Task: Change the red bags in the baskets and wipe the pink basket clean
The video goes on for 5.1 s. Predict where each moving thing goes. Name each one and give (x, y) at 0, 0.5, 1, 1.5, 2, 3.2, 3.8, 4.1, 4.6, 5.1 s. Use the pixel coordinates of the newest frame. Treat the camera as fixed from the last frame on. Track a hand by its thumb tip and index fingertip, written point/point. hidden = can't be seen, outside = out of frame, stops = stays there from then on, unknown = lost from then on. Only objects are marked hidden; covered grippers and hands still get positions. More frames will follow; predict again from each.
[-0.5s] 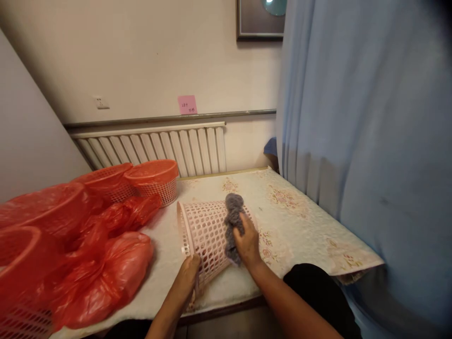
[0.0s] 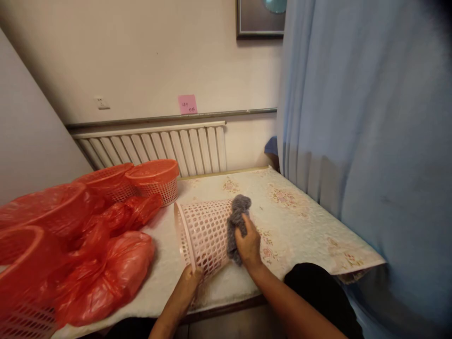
pink perforated basket: (210, 235) (212, 239) (210, 239) (214, 235) (206, 240) (205, 240) (222, 239) (220, 238) (213, 239) (218, 234)
gray cleaning cloth: (237, 226) (228, 229) (229, 228) (201, 246) (244, 222) (243, 227) (205, 249) (207, 245) (244, 225) (204, 244)
left hand: (205, 264)/(212, 264) (192, 250)/(213, 248) (188, 244)/(212, 242) (189, 252)/(206, 252) (187, 256)/(211, 250) (194, 251)/(209, 244) (192, 251)/(209, 251) (198, 255)/(212, 259) (205, 262)/(221, 260) (195, 252)/(210, 253)
right hand: (240, 228)/(240, 214) (235, 232)/(232, 216) (234, 235)/(231, 219) (214, 272)/(203, 252) (247, 222)/(248, 209) (249, 226)/(245, 215) (215, 283)/(201, 266) (220, 269)/(207, 255) (249, 225)/(246, 211) (216, 275)/(203, 258)

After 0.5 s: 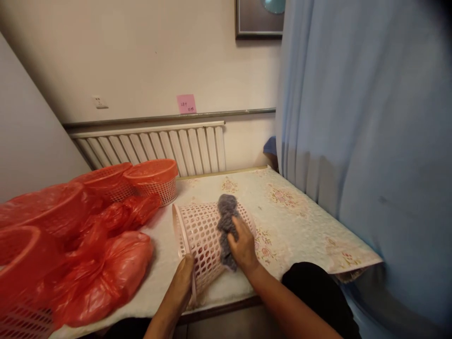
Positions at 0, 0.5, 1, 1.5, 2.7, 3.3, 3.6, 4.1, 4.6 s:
pink perforated basket: (210, 239) (209, 239) (213, 235) (205, 240) (204, 240) (221, 239) (219, 238) (211, 240) (216, 234)
gray cleaning cloth: (227, 229) (228, 228) (200, 246) (243, 222) (242, 227) (204, 249) (206, 245) (243, 225) (203, 244)
left hand: (190, 250)/(212, 248) (187, 245)/(211, 242) (188, 252)/(204, 252) (186, 256)/(210, 250) (193, 252)/(208, 244) (190, 251)/(207, 251) (197, 255)/(210, 259) (204, 262)/(220, 260) (194, 252)/(209, 253)
right hand: (233, 232)/(230, 216) (232, 235)/(229, 219) (213, 272)/(201, 252) (246, 222)/(247, 209) (247, 226)/(244, 215) (214, 283)/(199, 266) (219, 269)/(206, 255) (248, 225)/(245, 211) (215, 275)/(201, 259)

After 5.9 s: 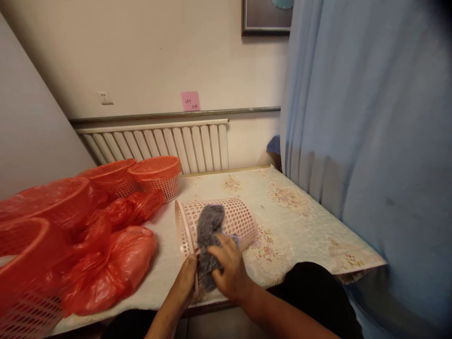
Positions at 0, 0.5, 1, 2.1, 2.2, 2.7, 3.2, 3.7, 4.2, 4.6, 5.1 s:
pink perforated basket: (215, 234) (210, 234) (210, 235) (210, 239) (212, 239) (207, 239) (205, 238) (207, 238) (206, 235) (208, 234) (203, 239)
gray cleaning cloth: (209, 242) (237, 226) (230, 229) (232, 230) (217, 237) (235, 229) (237, 226) (221, 233) (230, 231) (213, 238) (243, 225)
left hand: (193, 253)/(210, 250) (193, 254)/(212, 248) (203, 261)/(215, 255) (203, 257)/(215, 250) (201, 253)/(214, 249) (202, 254)/(214, 245) (208, 267)/(218, 256) (197, 255)/(215, 247) (198, 250)/(216, 244) (202, 248)/(213, 243) (205, 253)/(217, 247)
right hand: (219, 267)/(207, 250) (242, 232)/(238, 217) (237, 240)/(231, 223) (238, 238)/(231, 222) (227, 258)/(215, 240) (241, 234)/(236, 218) (241, 232)/(237, 218) (232, 246)/(222, 231) (236, 241)/(230, 225) (224, 259)/(212, 243) (248, 226)/(248, 212)

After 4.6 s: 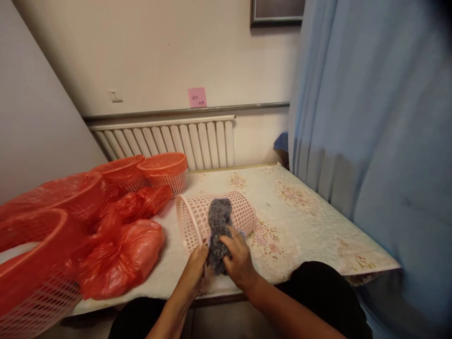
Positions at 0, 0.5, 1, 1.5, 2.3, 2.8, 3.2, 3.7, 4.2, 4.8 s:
gray cleaning cloth: (219, 233) (249, 222) (217, 233) (249, 224) (251, 220) (206, 249) (213, 239) (250, 221) (213, 238) (246, 223)
left hand: (209, 243)/(219, 238) (211, 247)/(223, 242) (202, 237)/(217, 234) (214, 258)/(225, 246) (201, 239)/(218, 234) (196, 230)/(212, 236) (206, 250)/(215, 249) (203, 247)/(218, 241) (200, 236)/(215, 233) (216, 255)/(225, 244)
right hand: (230, 254)/(218, 238) (254, 222)/(254, 209) (231, 254)/(218, 238) (253, 225)/(253, 211) (256, 222)/(254, 208) (216, 282)/(201, 268) (227, 263)/(213, 248) (254, 223)/(250, 209) (227, 261)/(213, 245) (251, 226)/(247, 211)

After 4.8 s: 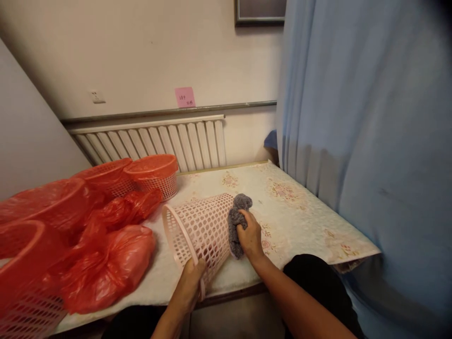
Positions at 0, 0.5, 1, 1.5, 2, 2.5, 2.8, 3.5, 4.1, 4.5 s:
pink perforated basket: (201, 234) (204, 230) (205, 226) (219, 224) (223, 227) (224, 222) (226, 228) (227, 229) (231, 230) (233, 235)
gray cleaning cloth: (237, 222) (204, 240) (233, 215) (254, 201) (246, 221) (220, 258) (218, 254) (214, 263) (219, 267) (225, 270)
left hand: (205, 257)/(215, 245) (188, 236)/(209, 236) (197, 229)/(191, 221) (184, 226)/(185, 230) (207, 248)/(205, 249) (210, 263)/(211, 262) (206, 256)/(207, 251) (207, 274)/(206, 280) (213, 278)/(213, 275) (217, 268)/(216, 273)
right hand: (242, 225)/(238, 211) (200, 277)/(202, 247) (236, 235)/(229, 216) (256, 212)/(252, 200) (244, 216)/(250, 207) (220, 249)/(216, 227) (219, 258)/(211, 254) (219, 267)/(206, 256) (219, 262)/(207, 247) (224, 259)/(215, 254)

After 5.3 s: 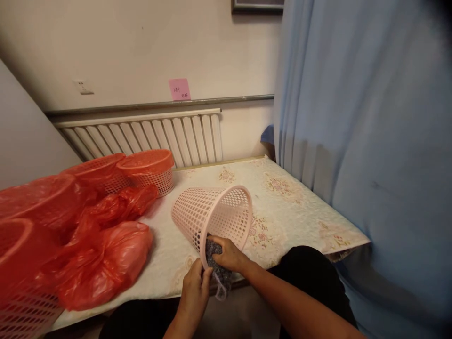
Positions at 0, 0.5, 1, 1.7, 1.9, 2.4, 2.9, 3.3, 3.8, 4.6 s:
pink perforated basket: (213, 221) (214, 222) (216, 223) (220, 222) (221, 223) (221, 223) (223, 224) (227, 224) stops
gray cleaning cloth: (217, 262) (216, 248) (217, 256) (217, 257) (218, 247) (216, 259) (215, 260) (220, 248) stops
left hand: (210, 267)/(212, 264) (208, 263)/(206, 272) (207, 263)/(205, 272) (209, 262)/(206, 273) (208, 255)/(207, 263) (208, 263)/(205, 273) (212, 272)/(211, 267) (204, 255)/(201, 253) (201, 250)/(198, 252) (203, 262)/(201, 265)
right hand: (215, 257)/(202, 240) (221, 250)/(212, 246) (219, 256)/(209, 250) (218, 258)/(206, 248) (218, 249)/(215, 247) (218, 258)/(205, 247) (218, 256)/(206, 245) (222, 248)/(217, 246) stops

